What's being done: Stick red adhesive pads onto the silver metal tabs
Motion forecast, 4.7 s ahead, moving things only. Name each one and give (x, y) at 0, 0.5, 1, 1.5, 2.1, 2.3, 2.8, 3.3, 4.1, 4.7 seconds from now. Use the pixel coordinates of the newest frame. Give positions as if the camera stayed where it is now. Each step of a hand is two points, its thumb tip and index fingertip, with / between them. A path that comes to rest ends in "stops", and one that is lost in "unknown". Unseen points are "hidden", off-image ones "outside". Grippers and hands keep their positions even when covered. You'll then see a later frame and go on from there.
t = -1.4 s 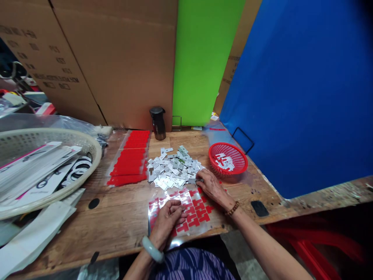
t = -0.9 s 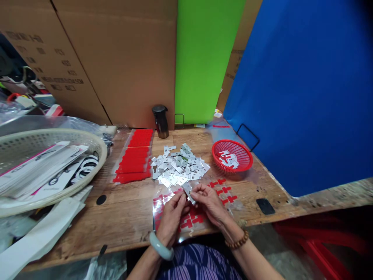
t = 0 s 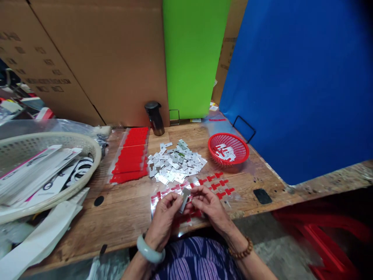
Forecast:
silver metal tab: (185, 200) (196, 206) (192, 203) (185, 197) (189, 198) (189, 198) (189, 198) (188, 198) (189, 200) (187, 204)
red adhesive pad: hidden hidden hidden hidden hidden hidden hidden hidden (201, 201) (191, 204)
left hand: (185, 197)/(185, 203) (198, 210)/(197, 211) (195, 205)/(194, 212) (189, 197)/(186, 198) (194, 199)/(191, 198) (194, 199)/(190, 198) (194, 198)/(191, 198) (195, 198)/(190, 198) (193, 208)/(190, 197) (193, 212)/(192, 198)
right hand: (192, 202)/(191, 193) (203, 209)/(196, 200) (201, 205)/(190, 194) (215, 200)/(212, 200) (212, 208)/(207, 205) (212, 208)/(206, 205) (211, 208)/(207, 201) (210, 211)/(208, 213) (206, 201)/(209, 202) (198, 202)/(197, 205)

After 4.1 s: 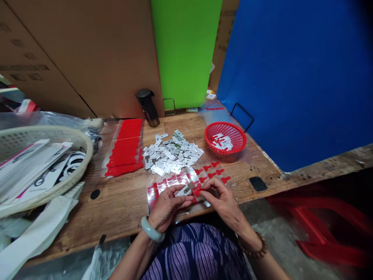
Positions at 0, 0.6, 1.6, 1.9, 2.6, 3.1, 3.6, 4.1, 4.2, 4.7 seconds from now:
silver metal tab: (186, 191) (183, 194) (182, 193) (179, 193) (180, 193) (181, 193) (180, 193) (179, 195) (178, 194) (179, 199)
red adhesive pad: (197, 191) (187, 194) (187, 193) (185, 192) (186, 191) (187, 191) (185, 191) (185, 191) (185, 191) (185, 198)
left hand: (189, 198)/(187, 187) (189, 202)/(188, 189) (189, 199)/(187, 188) (187, 194)/(184, 189) (187, 195)/(185, 189) (188, 195)/(185, 188) (187, 196)/(185, 190) (184, 197)/(182, 190) (184, 197)/(182, 189) (186, 200)/(182, 194)
right hand: (202, 191)/(205, 191) (194, 192)/(193, 195) (195, 191)/(193, 195) (191, 192)/(190, 194) (193, 189)/(191, 192) (193, 188)/(191, 191) (193, 189)/(189, 190) (195, 184)/(194, 176) (198, 181)/(195, 182) (184, 189)/(188, 195)

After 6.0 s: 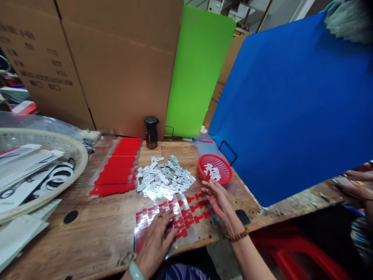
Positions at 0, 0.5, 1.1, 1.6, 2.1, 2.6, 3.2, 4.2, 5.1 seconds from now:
clear sheet of red adhesive pads: (163, 223) (166, 223) (169, 220) (169, 220) (169, 220) (169, 220) (169, 220) (172, 221) (172, 220)
silver metal tab: hidden hidden hidden (175, 203) (181, 222) (184, 225) (183, 225) (168, 213) (176, 212)
left hand: (174, 230)/(174, 215) (182, 232)/(187, 215) (182, 231)/(186, 216) (176, 205)/(177, 205) (182, 221)/(185, 225) (186, 224)/(186, 228) (186, 223)/(184, 227) (172, 213)/(169, 211) (182, 214)/(177, 212)
right hand: (209, 183)/(208, 182) (187, 178)/(184, 174) (186, 171)/(184, 176) (176, 206)/(176, 209) (185, 223)/(182, 209) (189, 224)/(186, 214) (191, 217)/(185, 213) (196, 208)/(191, 208) (196, 214)/(192, 214)

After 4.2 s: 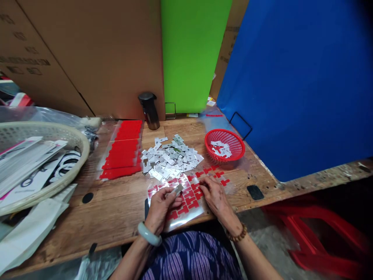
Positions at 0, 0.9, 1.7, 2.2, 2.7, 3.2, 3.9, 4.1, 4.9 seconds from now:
silver metal tab: (175, 192) (183, 191) (185, 190) (186, 189) (182, 200) (183, 199) (182, 200) (180, 200) (178, 199)
red adhesive pad: hidden hidden hidden (198, 193) (187, 200) (187, 199) (187, 200) (186, 200) (184, 197)
left hand: (179, 193)/(176, 191) (189, 193)/(184, 190) (191, 189)/(187, 188) (190, 192)/(186, 188) (188, 207)/(184, 195) (189, 208)/(186, 196) (189, 205)/(187, 196) (188, 203)/(185, 197) (185, 201)/(181, 196)
right hand: (203, 186)/(199, 187) (204, 192)/(200, 192) (201, 191)/(201, 193) (204, 193)/(206, 195) (193, 198)/(192, 201) (194, 200)/(191, 203) (195, 201)/(192, 204) (193, 201)/(191, 204) (192, 196)/(188, 199)

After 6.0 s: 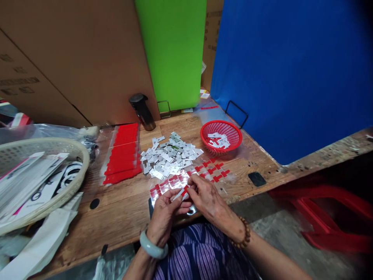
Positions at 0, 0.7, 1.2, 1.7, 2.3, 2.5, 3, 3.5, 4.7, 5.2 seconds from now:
silver metal tab: (180, 194) (181, 198) (184, 200) (181, 204) (178, 201) (179, 203) (180, 203) hidden hidden hidden
red adhesive pad: (185, 191) (186, 195) (188, 200) (188, 202) (185, 197) (185, 200) (187, 202) hidden hidden hidden
silver metal tab: hidden hidden hidden hidden hidden hidden hidden hidden (168, 178) (177, 192)
left hand: (186, 196)/(183, 191) (187, 199)/(184, 193) (189, 203)/(187, 197) (190, 200)/(186, 200) (186, 198)/(183, 198) (187, 199)/(184, 199) (187, 196)/(186, 200) (177, 191)/(175, 190) (166, 183)/(170, 183) (176, 192)/(178, 196)
right hand: (192, 188)/(187, 189) (193, 194)/(190, 178) (190, 192)/(190, 197) (187, 194)/(190, 202) (186, 201)/(186, 197) (186, 201)/(188, 198) (188, 201)/(193, 202) (196, 156)/(198, 155) (169, 174)/(171, 178) (182, 192)/(180, 182)

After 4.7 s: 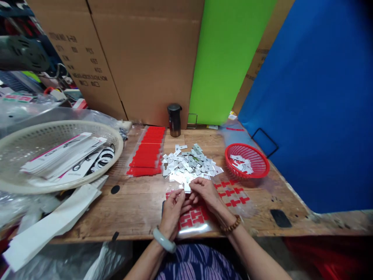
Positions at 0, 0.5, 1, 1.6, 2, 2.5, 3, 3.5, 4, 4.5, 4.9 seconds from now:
silver metal tab: (187, 187) (197, 203) (210, 223) (193, 208) (193, 208) (192, 204) (192, 183) (192, 183) (191, 183) (196, 195) (196, 207)
red adhesive pad: hidden hidden hidden hidden hidden hidden hidden hidden hidden (205, 200) (202, 209)
left hand: (187, 191)/(188, 192) (198, 204)/(197, 208) (210, 223)/(209, 229) (197, 205)/(192, 210) (196, 205)/(191, 210) (195, 202)/(191, 206) (195, 183)/(191, 187) (194, 179)/(191, 184) (193, 179)/(190, 184) (198, 203)/(197, 193) (202, 216)/(201, 204)
right hand: (190, 183)/(190, 187) (202, 205)/(199, 195) (214, 225)/(213, 218) (195, 192)/(191, 191) (196, 176)/(190, 178) (205, 190)/(201, 184) (205, 187)/(201, 184) (205, 185)/(203, 188) (205, 187)/(206, 190) (210, 199)/(211, 199) (207, 207)/(208, 208)

